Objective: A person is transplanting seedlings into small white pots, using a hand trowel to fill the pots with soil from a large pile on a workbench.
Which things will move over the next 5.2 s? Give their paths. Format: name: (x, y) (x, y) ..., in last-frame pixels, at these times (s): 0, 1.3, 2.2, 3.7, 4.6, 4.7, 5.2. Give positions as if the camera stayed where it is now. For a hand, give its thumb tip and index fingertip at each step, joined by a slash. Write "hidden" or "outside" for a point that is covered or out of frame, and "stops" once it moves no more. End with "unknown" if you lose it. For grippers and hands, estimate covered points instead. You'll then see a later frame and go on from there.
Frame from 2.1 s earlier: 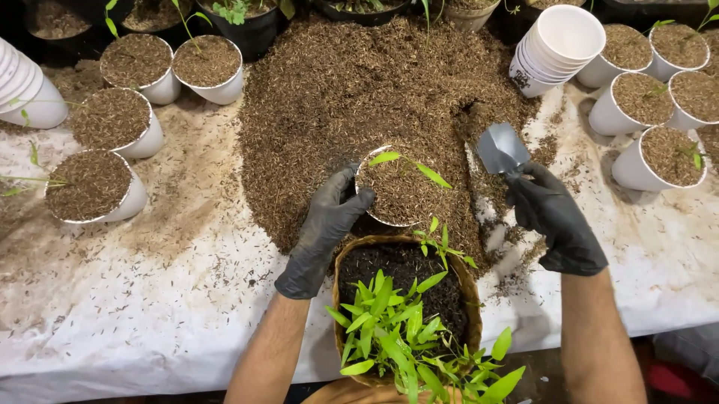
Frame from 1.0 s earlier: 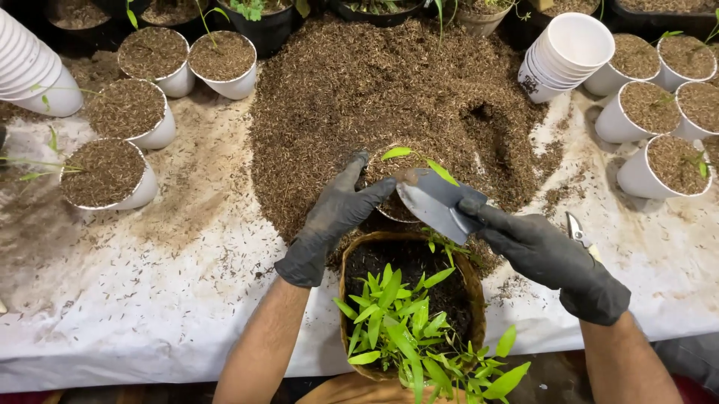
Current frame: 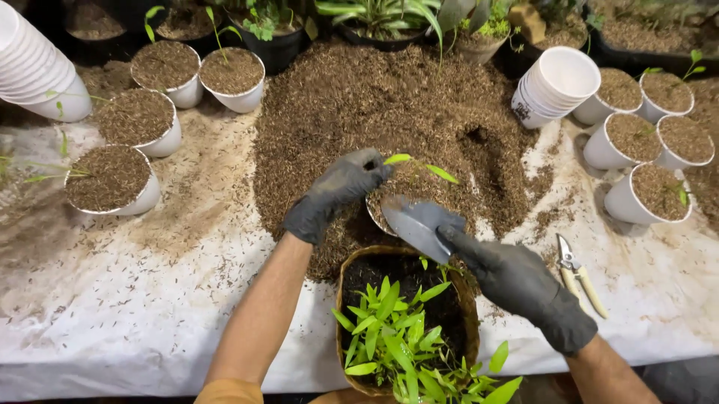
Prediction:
left hand: (404, 165)/(389, 171) (393, 169)/(377, 177) (388, 182)/(365, 169) (396, 169)/(379, 182) (391, 186)/(369, 169) (390, 185)/(369, 169) (397, 166)/(383, 181)
right hand: (473, 249)/(446, 228) (468, 268)/(448, 234) (454, 260)/(439, 227) (464, 265)/(432, 229) (450, 250)/(434, 254) (461, 255)/(432, 242) (456, 273)/(439, 238)

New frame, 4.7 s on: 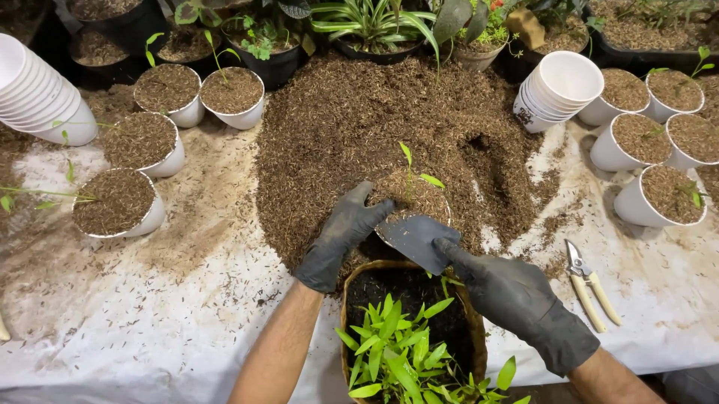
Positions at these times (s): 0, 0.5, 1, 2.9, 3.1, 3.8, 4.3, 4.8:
left hand: (391, 199)/(370, 180) (397, 180)/(385, 192) (405, 201)/(366, 181) (397, 192)/(375, 182) (403, 180)/(392, 189) (396, 201)/(369, 179) (395, 192)/(373, 184) (384, 192)/(380, 205)
right hand: (466, 267)/(436, 254) (462, 286)/(443, 251) (451, 274)/(435, 239) (471, 278)/(439, 244) (467, 290)/(452, 252) (443, 253)/(439, 253) (465, 274)/(437, 241) (460, 285)/(440, 252)

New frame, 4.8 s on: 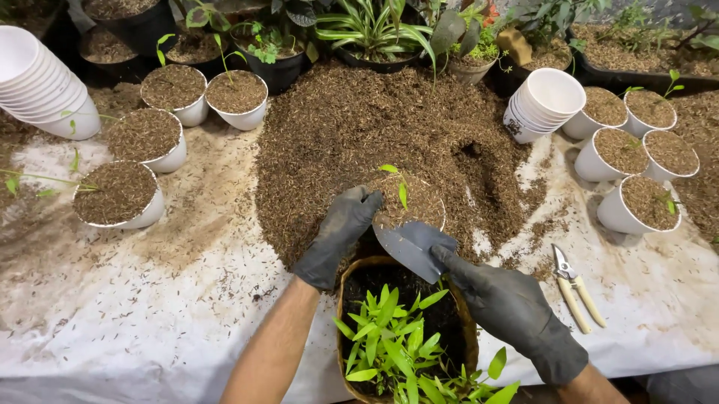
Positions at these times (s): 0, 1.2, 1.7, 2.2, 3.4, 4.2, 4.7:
left hand: (382, 191)/(377, 207) (394, 183)/(379, 182) (395, 196)/(368, 180) (399, 193)/(379, 191) (396, 197)/(374, 205) (393, 195)/(375, 208) (395, 196)/(372, 189)
right hand: (453, 281)/(434, 250) (457, 283)/(437, 250) (465, 245)/(424, 231) (464, 274)/(429, 244) (468, 273)/(431, 241) (455, 275)/(434, 246) (460, 269)/(434, 239)

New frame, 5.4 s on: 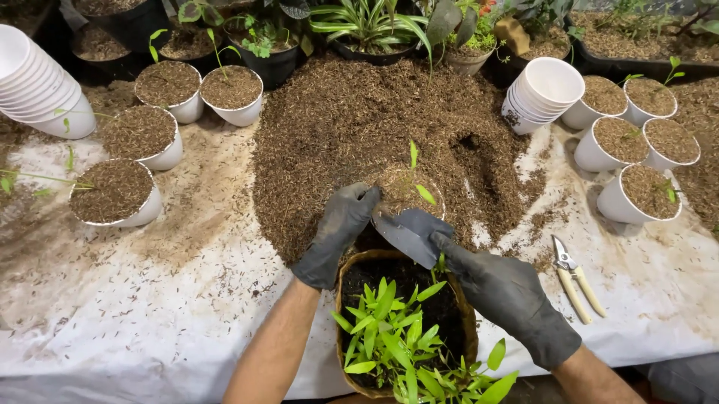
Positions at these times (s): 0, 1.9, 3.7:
left hand: (380, 188)/(375, 193) (390, 187)/(367, 174) (390, 170)/(384, 180)

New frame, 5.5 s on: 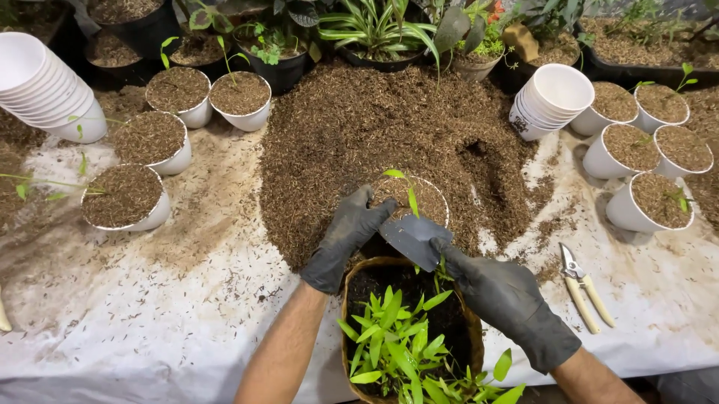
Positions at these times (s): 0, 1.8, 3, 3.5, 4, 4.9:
left hand: (398, 198)/(373, 189) (405, 188)/(394, 187) (406, 182)/(394, 188) (385, 197)/(382, 213) (397, 195)/(374, 190) (394, 196)/(381, 205)
right hand: (460, 273)/(436, 241) (458, 279)/(442, 253) (462, 274)/(448, 256) (466, 275)/(446, 241) (461, 273)/(441, 246) (453, 275)/(439, 245)

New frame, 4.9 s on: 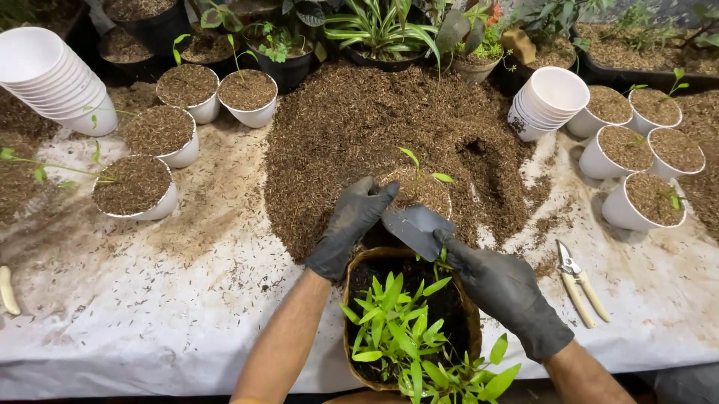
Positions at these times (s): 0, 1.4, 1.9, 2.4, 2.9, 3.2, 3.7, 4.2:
left hand: (396, 188)/(383, 197) (398, 192)/(376, 202) (411, 176)/(399, 178) (378, 192)/(376, 204) (405, 192)/(390, 181) (408, 191)/(389, 179) (391, 184)/(364, 183) (409, 178)/(404, 178)
right hand: (453, 263)/(439, 235) (467, 264)/(450, 243) (474, 247)/(453, 224) (461, 270)/(442, 240) (464, 268)/(442, 238) (464, 272)/(440, 241) (456, 270)/(440, 243) (452, 263)/(441, 245)

